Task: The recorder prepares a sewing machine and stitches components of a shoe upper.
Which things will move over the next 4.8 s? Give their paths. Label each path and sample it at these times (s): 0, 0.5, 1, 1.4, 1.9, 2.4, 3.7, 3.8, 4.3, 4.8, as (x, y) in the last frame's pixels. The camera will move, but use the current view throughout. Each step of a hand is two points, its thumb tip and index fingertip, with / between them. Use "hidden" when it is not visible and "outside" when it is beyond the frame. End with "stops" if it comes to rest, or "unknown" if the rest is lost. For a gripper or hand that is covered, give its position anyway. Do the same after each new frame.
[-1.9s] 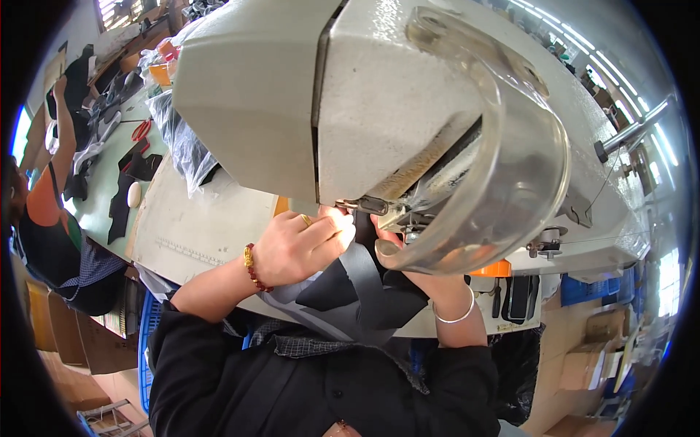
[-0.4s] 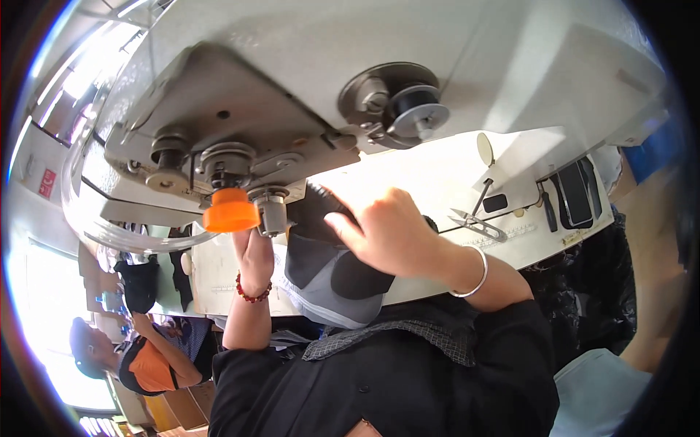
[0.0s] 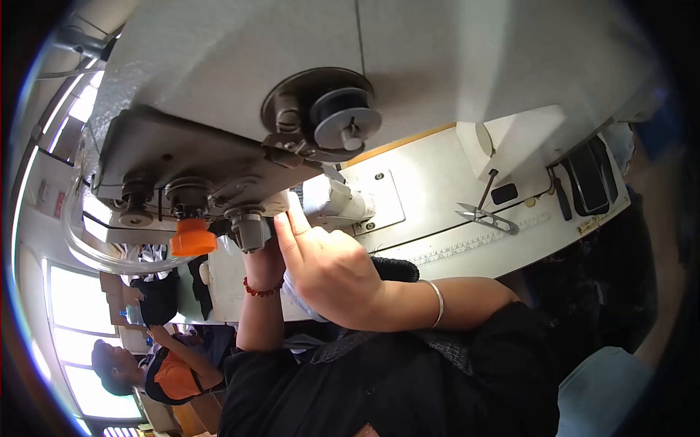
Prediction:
black and grey shoe upper with leather strip: (301, 286) (356, 268) (336, 271) (363, 253) (337, 263) (351, 258) (354, 252) (355, 252) (360, 224) (357, 229)
left hand: (253, 216)/(267, 197) (279, 226)/(277, 212) (300, 228)/(293, 210) (308, 240)/(304, 235) (286, 230)/(281, 226) (305, 236)/(294, 228) (306, 247)/(301, 240) (308, 244)/(303, 236) (343, 270)/(363, 240) (337, 229)/(336, 236)
right hand: (300, 255)/(286, 212) (285, 258)/(281, 212) (359, 209)/(334, 186) (350, 191)/(371, 172) (372, 194)/(369, 186) (383, 197)/(379, 192) (401, 144)/(351, 171) (398, 150)/(348, 172) (352, 266)/(338, 251) (364, 301)/(344, 252)

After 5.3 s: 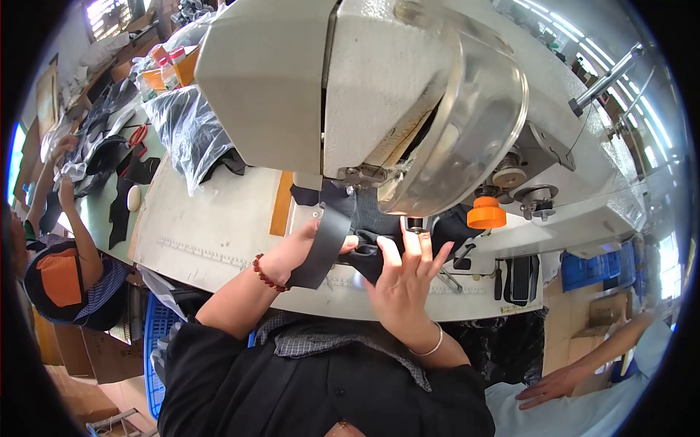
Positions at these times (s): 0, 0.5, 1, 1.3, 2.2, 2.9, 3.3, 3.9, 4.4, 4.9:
black and grey shoe upper with leather strip: (372, 235) (359, 236) (367, 241) (354, 243) (345, 248) (345, 247) (337, 252) stops
left hand: (353, 238)/(352, 243) (346, 241)/(356, 239) (331, 230)/(319, 193) (323, 238)/(328, 220) (325, 239)/(331, 222) (319, 221)/(329, 209) (318, 242)/(333, 228) (309, 227)/(332, 217) (308, 224)/(337, 210) (314, 231)/(335, 219)
right hand: (358, 271)/(384, 239) (371, 251)/(371, 250) (358, 264)/(355, 246) (355, 262)/(352, 246) (346, 251)/(348, 241) (349, 259)/(350, 241) (350, 258)/(348, 236) (347, 247)/(345, 227) (339, 248)/(346, 217) (359, 257)/(350, 224)

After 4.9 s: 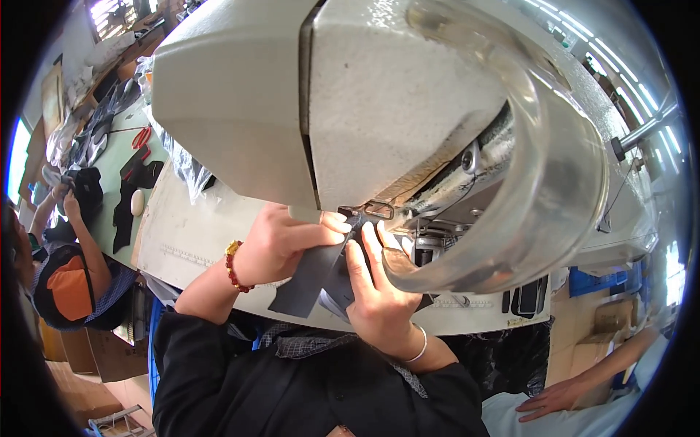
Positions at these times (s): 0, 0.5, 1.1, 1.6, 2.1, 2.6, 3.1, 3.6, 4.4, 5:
black and grey shoe upper with leather strip: (336, 271) (335, 271) (335, 274) (335, 275) (349, 275) (358, 260) (352, 269) (351, 268) (364, 272) (362, 255)
left hand: (318, 250)/(339, 239) (317, 253)/(337, 237) (316, 255)/(333, 244) (320, 238)/(344, 230) (329, 247)/(343, 235) (329, 227)/(335, 218) (318, 245)/(346, 235) (320, 247)/(340, 228) (330, 254)/(349, 241) (345, 259)/(360, 240)
right hand: (365, 276)/(356, 243) (360, 273)/(352, 244) (359, 271)/(354, 244) (359, 265)/(356, 240) (384, 265)/(364, 232) (370, 260)/(359, 234) (372, 260)/(362, 233) (372, 259)/(363, 237) (378, 264)/(364, 236) (393, 267)/(381, 225)

